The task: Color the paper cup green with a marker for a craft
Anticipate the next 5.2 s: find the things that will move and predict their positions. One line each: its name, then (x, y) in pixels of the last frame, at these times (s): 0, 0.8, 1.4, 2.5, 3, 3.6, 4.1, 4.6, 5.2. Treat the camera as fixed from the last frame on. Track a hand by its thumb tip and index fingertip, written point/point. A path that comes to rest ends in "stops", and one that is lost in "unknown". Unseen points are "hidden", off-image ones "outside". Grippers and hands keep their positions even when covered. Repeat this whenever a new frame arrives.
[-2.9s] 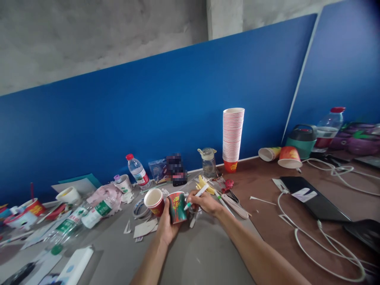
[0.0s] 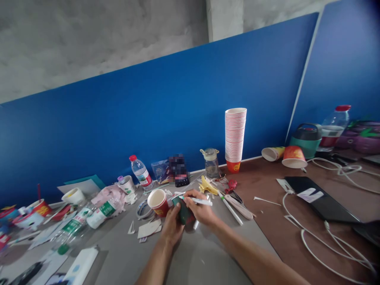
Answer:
paper cup partly colored green: (183, 210) (184, 208) (181, 206) (180, 205) (183, 204) (182, 202) stops
white marker with green tip: (198, 200) (202, 196) (197, 197) (197, 198) (199, 199) (198, 200) (193, 208) (197, 205) (197, 204)

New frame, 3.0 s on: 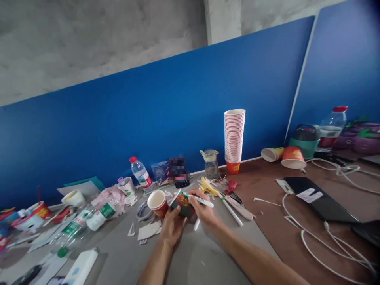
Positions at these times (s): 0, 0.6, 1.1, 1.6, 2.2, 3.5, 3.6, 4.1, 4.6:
white marker with green tip: (199, 199) (198, 201) (193, 209) (197, 206) (197, 205) (193, 209) (195, 208) (192, 210) (191, 212)
right hand: (189, 198)/(186, 198) (189, 199)/(185, 199) (185, 204)/(181, 204) (186, 202)/(182, 202) (187, 201)/(183, 201) (184, 205)/(178, 204) stops

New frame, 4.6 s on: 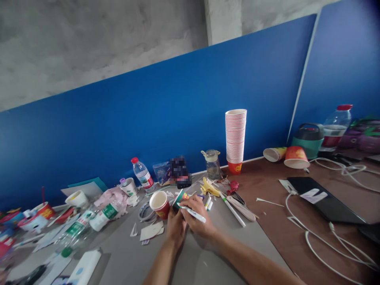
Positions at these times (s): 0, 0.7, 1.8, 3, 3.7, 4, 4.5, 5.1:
white marker with green tip: (193, 213) (202, 199) (204, 197) (199, 204) (198, 205) (198, 207) (202, 199) (203, 197)
right hand: (185, 207)/(180, 205) (194, 195)/(192, 197) (193, 195)/(192, 197) (189, 201)/(186, 202) (187, 203)/(183, 204) (188, 203)/(184, 205) (193, 197)/(191, 200) (194, 194)/(193, 199)

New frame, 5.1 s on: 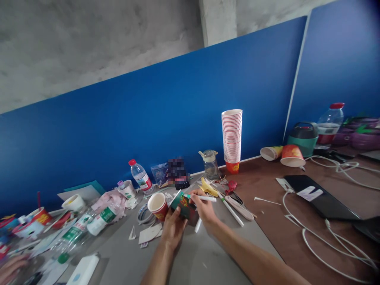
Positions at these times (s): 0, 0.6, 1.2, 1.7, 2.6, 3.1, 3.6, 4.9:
white marker with green tip: (201, 198) (201, 198) (203, 195) (200, 198) (199, 199) (201, 198) (200, 199) (195, 206)
right hand: (192, 195)/(191, 200) (191, 195)/(191, 200) (194, 193)/(193, 197) (192, 195)/(192, 199) (193, 196)/(193, 200) (193, 195)/(193, 199) (191, 198)/(191, 202) (187, 201)/(184, 204)

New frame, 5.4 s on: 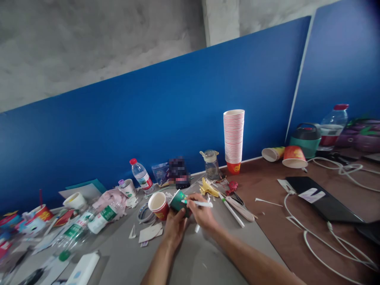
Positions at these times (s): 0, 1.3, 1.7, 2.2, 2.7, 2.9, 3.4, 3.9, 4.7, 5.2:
white marker with green tip: (198, 203) (199, 202) (196, 203) (199, 199) (198, 202) (197, 203) (200, 200) (200, 199) (202, 199) (204, 197)
left hand: (186, 208)/(182, 200) (185, 207)/(183, 200) (185, 207)/(182, 199) (185, 206)/(184, 200) (185, 207)/(182, 200) (185, 206)/(183, 200) (179, 203)/(182, 199) stops

